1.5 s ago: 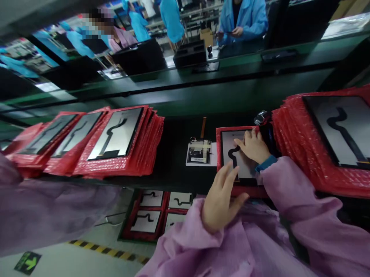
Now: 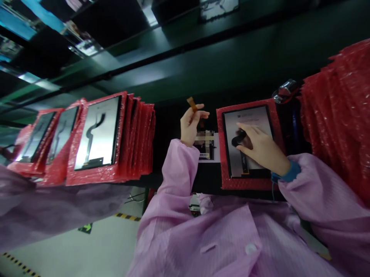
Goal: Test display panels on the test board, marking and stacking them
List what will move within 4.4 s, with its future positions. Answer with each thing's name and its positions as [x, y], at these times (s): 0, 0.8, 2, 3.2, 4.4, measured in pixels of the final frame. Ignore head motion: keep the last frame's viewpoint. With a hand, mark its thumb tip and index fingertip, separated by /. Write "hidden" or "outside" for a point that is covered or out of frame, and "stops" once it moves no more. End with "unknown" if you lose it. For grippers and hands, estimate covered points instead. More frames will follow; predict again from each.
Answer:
orange ribbon cable: [193, 105] [220, 130] [226, 137] [218, 135] [211, 133]
left hand: [199, 110]/[202, 106] [219, 130]/[221, 135] [224, 139]/[222, 144] [213, 132]/[214, 129] [229, 174]/[236, 160]
right hand: [237, 146]/[235, 124] [230, 143]/[234, 147] [229, 141]/[232, 145] [237, 146]/[234, 135] [271, 169]/[276, 154]

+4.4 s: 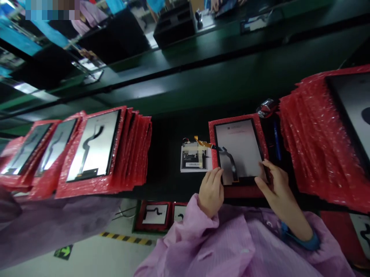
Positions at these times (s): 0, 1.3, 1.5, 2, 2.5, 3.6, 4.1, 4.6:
display panel with black flex cable: [239, 151] [199, 149] [206, 142] [219, 143] [215, 142] hidden hidden [217, 140]
left hand: [220, 182]/[227, 168] [180, 148]/[186, 133] [179, 144]/[199, 137] [190, 145]/[207, 133] [188, 151]/[206, 140] unknown
right hand: [257, 176]/[262, 162] [218, 168]/[215, 150] [222, 175]/[228, 147] [204, 163]/[206, 124] [216, 164]/[218, 152] unknown

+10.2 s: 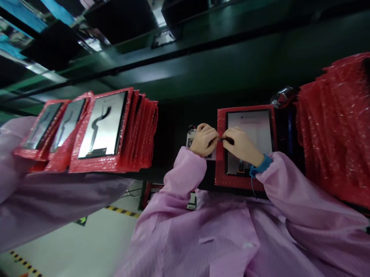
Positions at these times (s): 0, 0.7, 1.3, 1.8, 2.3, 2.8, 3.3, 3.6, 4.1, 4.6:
display panel with black flex cable: [249, 143] [249, 143] [248, 143] [247, 143] [251, 143] [256, 149] [168, 136] [172, 140] [180, 135] [177, 134]
red bubble-wrap sleeve: [247, 147] [247, 147] [247, 149] [246, 149] [250, 148] [254, 152] [169, 141] [173, 145] [180, 138] [176, 138]
test board on white base: [197, 140] [197, 140] [197, 140] [197, 140] [197, 140] [197, 140] [207, 145] [206, 145] [221, 139] [221, 141]
orange ribbon cable: [217, 138] [214, 133] [204, 112] [204, 112] [204, 112] [204, 112] [204, 112] [207, 113] [224, 105] [224, 108]
left hand: [217, 137]/[218, 141] [213, 130]/[215, 134] [235, 169]/[233, 149] [235, 169]/[232, 148] [237, 171]/[231, 147] [229, 169]/[213, 145] [159, 144]/[155, 146] [161, 141]/[159, 143] [160, 141]/[154, 134] [171, 152]/[158, 145]
right hand: [224, 140]/[223, 143] [222, 137]/[224, 142] [268, 110]/[263, 108] [266, 107]/[263, 107] [276, 108]/[273, 104] [280, 102]/[293, 94] [221, 137]/[220, 132] [218, 135]/[220, 135] [241, 125]/[241, 125] [191, 170]/[188, 152]

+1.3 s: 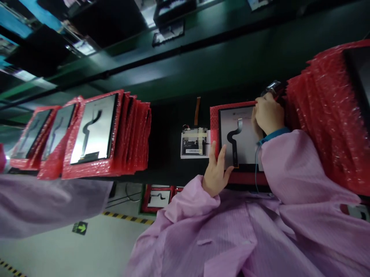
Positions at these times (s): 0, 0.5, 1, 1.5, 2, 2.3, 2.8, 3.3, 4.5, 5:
display panel with black flex cable: [240, 138] [240, 138] [244, 139] [247, 143] [161, 136] [166, 140] [174, 134] [170, 133] stops
red bubble-wrap sleeve: [240, 144] [239, 144] [243, 144] [245, 146] [162, 141] [166, 145] [173, 138] [169, 136] stops
display panel with black flex cable: [361, 81] [361, 81] [361, 81] [361, 81] [361, 81] [361, 81] [361, 81] [361, 81] [361, 81] [313, 138]
red bubble-wrap sleeve: [350, 96] hidden hidden hidden hidden hidden hidden hidden outside [318, 151]
test board on white base: [195, 143] [195, 143] [195, 143] [195, 143] [201, 143] [201, 143] [215, 136] stops
orange ribbon cable: [197, 111] [197, 111] [197, 111] [197, 111] [197, 111] [200, 111] [216, 103] stops
left hand: [230, 165]/[226, 145] [230, 165]/[225, 144] [232, 166]/[225, 143] [223, 165]/[206, 142] [152, 145]/[149, 147] [155, 142]/[154, 144] [154, 142]/[148, 135] [166, 152]/[153, 146] [363, 169]/[347, 158] [298, 169]/[276, 147]
right hand: [259, 105]/[254, 104] [257, 103]/[255, 102] [266, 102]/[263, 99] [266, 95]/[278, 87] [215, 135]/[213, 129] [212, 133]/[214, 133] [234, 121]/[234, 122] [187, 169]/[183, 151] outside outside

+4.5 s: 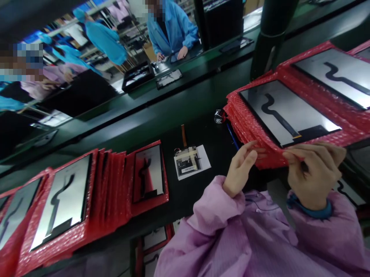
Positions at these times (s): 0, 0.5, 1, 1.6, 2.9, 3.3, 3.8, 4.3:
display panel with black flex cable: [286, 112] [250, 138] [226, 157] [221, 151] stops
red bubble-wrap sleeve: [286, 118] [250, 146] [227, 162] [223, 155] [223, 152] stops
orange ribbon cable: [184, 136] [184, 136] [184, 136] [184, 136] [174, 139] [185, 146] [195, 153] [197, 152]
left hand: [258, 150]/[261, 145] [234, 163]/[227, 153] [220, 174]/[215, 168] [187, 155]/[185, 151] [176, 139]/[184, 140] [183, 146]/[190, 151] [198, 151]/[197, 156] [200, 151]/[198, 157]
right hand: [280, 154]/[281, 156] [284, 182]/[295, 161] [252, 174]/[254, 164] [244, 170]/[248, 165] [212, 158]/[208, 137] [197, 143]/[202, 155] [200, 152]/[206, 156] [200, 154]/[204, 156]

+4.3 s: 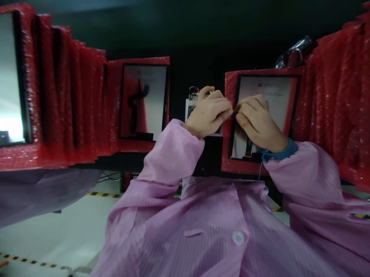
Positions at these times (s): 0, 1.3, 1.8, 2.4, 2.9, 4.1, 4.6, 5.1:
display panel with black flex cable: [265, 119] [265, 119] [265, 119] [264, 122] [248, 139] [219, 98] hidden hidden
orange ribbon cable: [230, 109] [221, 94] [221, 94] [221, 94] hidden hidden hidden hidden
left hand: [236, 110]/[226, 117] [210, 115]/[217, 109] [217, 130]/[220, 118] [238, 153]/[244, 139] [221, 119]/[233, 104] [169, 108]/[203, 89] unknown
right hand: [236, 115]/[234, 120] [246, 109]/[240, 105] [254, 104]/[245, 98] [278, 150]/[286, 137] [282, 179]/[279, 134] [239, 155]/[299, 93] [218, 112]/[210, 90] [286, 162]/[289, 121]

